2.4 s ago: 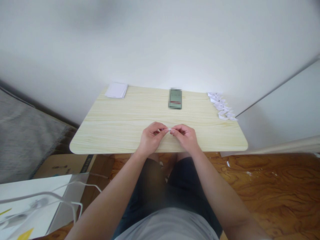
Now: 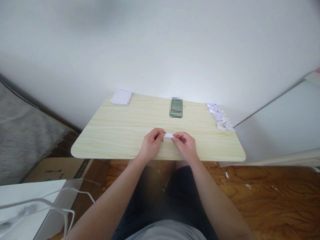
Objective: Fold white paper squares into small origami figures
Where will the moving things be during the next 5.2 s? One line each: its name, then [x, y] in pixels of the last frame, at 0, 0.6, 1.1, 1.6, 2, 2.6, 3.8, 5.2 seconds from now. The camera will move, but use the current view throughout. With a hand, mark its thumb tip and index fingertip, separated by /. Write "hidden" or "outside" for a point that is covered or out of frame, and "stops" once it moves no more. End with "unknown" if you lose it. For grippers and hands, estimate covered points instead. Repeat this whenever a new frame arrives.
folded white origami figure: [169, 136] [171, 136] [226, 129] [226, 130] [227, 131] stops
white paper square: [122, 97] [122, 97] [122, 97] [122, 97] [122, 97] [122, 97] [123, 98] [169, 74]
left hand: [164, 135]/[166, 134] [167, 136]/[167, 134] [169, 138]/[168, 137] [170, 138]/[169, 138] [169, 131]/[168, 131] [123, 100]/[119, 97] [122, 102]/[121, 103] [169, 67]/[167, 69]
right hand: [174, 138]/[173, 136] [178, 136]/[176, 136] [225, 126]/[225, 127] unknown

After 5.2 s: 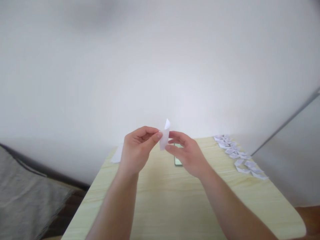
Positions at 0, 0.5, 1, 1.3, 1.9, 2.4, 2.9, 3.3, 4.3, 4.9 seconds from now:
white paper square: [165, 135] [176, 134] [175, 137] [175, 136] [177, 139] [181, 140] [181, 140] [178, 142] [173, 137] [173, 137]
left hand: [162, 135]/[160, 135] [170, 130]/[169, 130] [172, 132]/[172, 131] [171, 131]/[169, 126] [171, 133]/[170, 134] [174, 135]/[174, 137] [174, 135]/[174, 137] [173, 134]/[175, 139] [172, 130]/[169, 141] [172, 132]/[169, 142]
right hand: [167, 146]/[168, 134] [177, 133]/[173, 131] [179, 133]/[174, 128] [181, 132]/[179, 132] [183, 134]/[181, 133] [185, 131]/[185, 132] [183, 130]/[186, 134] [182, 131]/[185, 135] [180, 133]/[183, 143] [180, 133]/[182, 141]

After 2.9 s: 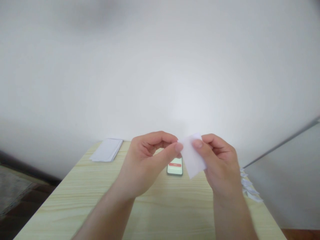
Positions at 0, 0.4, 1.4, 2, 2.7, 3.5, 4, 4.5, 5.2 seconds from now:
white paper square: [193, 156] [188, 157] [181, 148] [179, 148] [176, 145] [177, 146] [178, 142] [177, 154] [177, 155]
left hand: [182, 146]/[181, 148] [180, 145]/[181, 150] [179, 139]/[172, 151] [178, 141]/[171, 152] [174, 138]/[167, 150] [172, 137]/[167, 148] [173, 140]/[170, 151] [178, 146]/[179, 152] [178, 147]/[177, 152]
right hand: [195, 141]/[196, 146] [192, 141]/[194, 148] [188, 143]/[188, 155] [187, 144]/[188, 153] [184, 148]/[186, 159] [189, 150]/[187, 142] [188, 151]/[188, 148] [186, 153]/[187, 151] [187, 154]/[188, 152]

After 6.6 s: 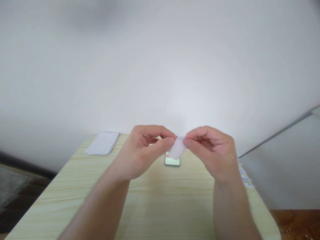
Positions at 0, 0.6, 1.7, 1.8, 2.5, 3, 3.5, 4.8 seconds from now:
white paper square: [178, 147] [179, 150] [178, 144] [178, 144] [180, 150] [181, 150] [178, 138] [182, 144]
left hand: [176, 140]/[179, 146] [179, 143]/[180, 148] [177, 136]/[175, 144] [177, 136]/[175, 144] [175, 140]/[173, 150] [176, 140]/[177, 150] [172, 132]/[171, 141] [175, 140]/[179, 138]
right hand: [186, 141]/[187, 140] [185, 142]/[187, 141] [188, 138]/[187, 139] [188, 138]/[187, 139] [187, 139]/[184, 142] [184, 139]/[182, 142] [183, 137]/[180, 143] [188, 134]/[188, 140]

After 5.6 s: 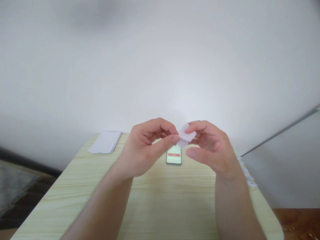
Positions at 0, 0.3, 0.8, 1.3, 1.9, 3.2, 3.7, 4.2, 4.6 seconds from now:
left hand: [180, 140]/[178, 139] [177, 132]/[178, 135] [180, 134]/[180, 142] [182, 140]/[182, 145] [180, 138]/[181, 145] [177, 134]/[174, 142] [177, 135]/[174, 144] [179, 136]/[176, 146] [175, 132]/[171, 143]
right hand: [186, 148]/[188, 133] [183, 143]/[184, 143] [184, 139]/[186, 141] [186, 136]/[191, 138] [187, 136]/[194, 136] [183, 137]/[181, 140] [183, 137]/[183, 143] [181, 136]/[182, 144] [186, 132]/[183, 139]

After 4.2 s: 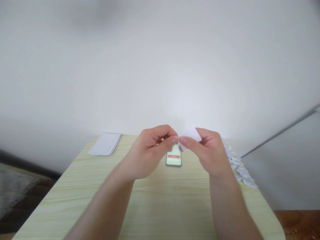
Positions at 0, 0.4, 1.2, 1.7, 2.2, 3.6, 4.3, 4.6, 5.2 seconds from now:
white paper square: [190, 137] [185, 134] [182, 135] [181, 143] [184, 146] [184, 144] [184, 144] [181, 141] [179, 133]
left hand: [179, 138]/[176, 148] [175, 134]/[172, 144] [171, 137]/[175, 135] [174, 139]/[174, 138] [173, 142]/[178, 144] [181, 140]/[180, 146] [179, 138]/[178, 147] [176, 135]/[175, 143] [171, 131]/[170, 137]
right hand: [181, 138]/[182, 146] [186, 134]/[183, 141] [191, 128]/[187, 134] [184, 141]/[185, 138] [188, 143]/[188, 143] [184, 141]/[185, 141] [183, 139]/[183, 143] [183, 137]/[182, 142] [183, 136]/[182, 128]

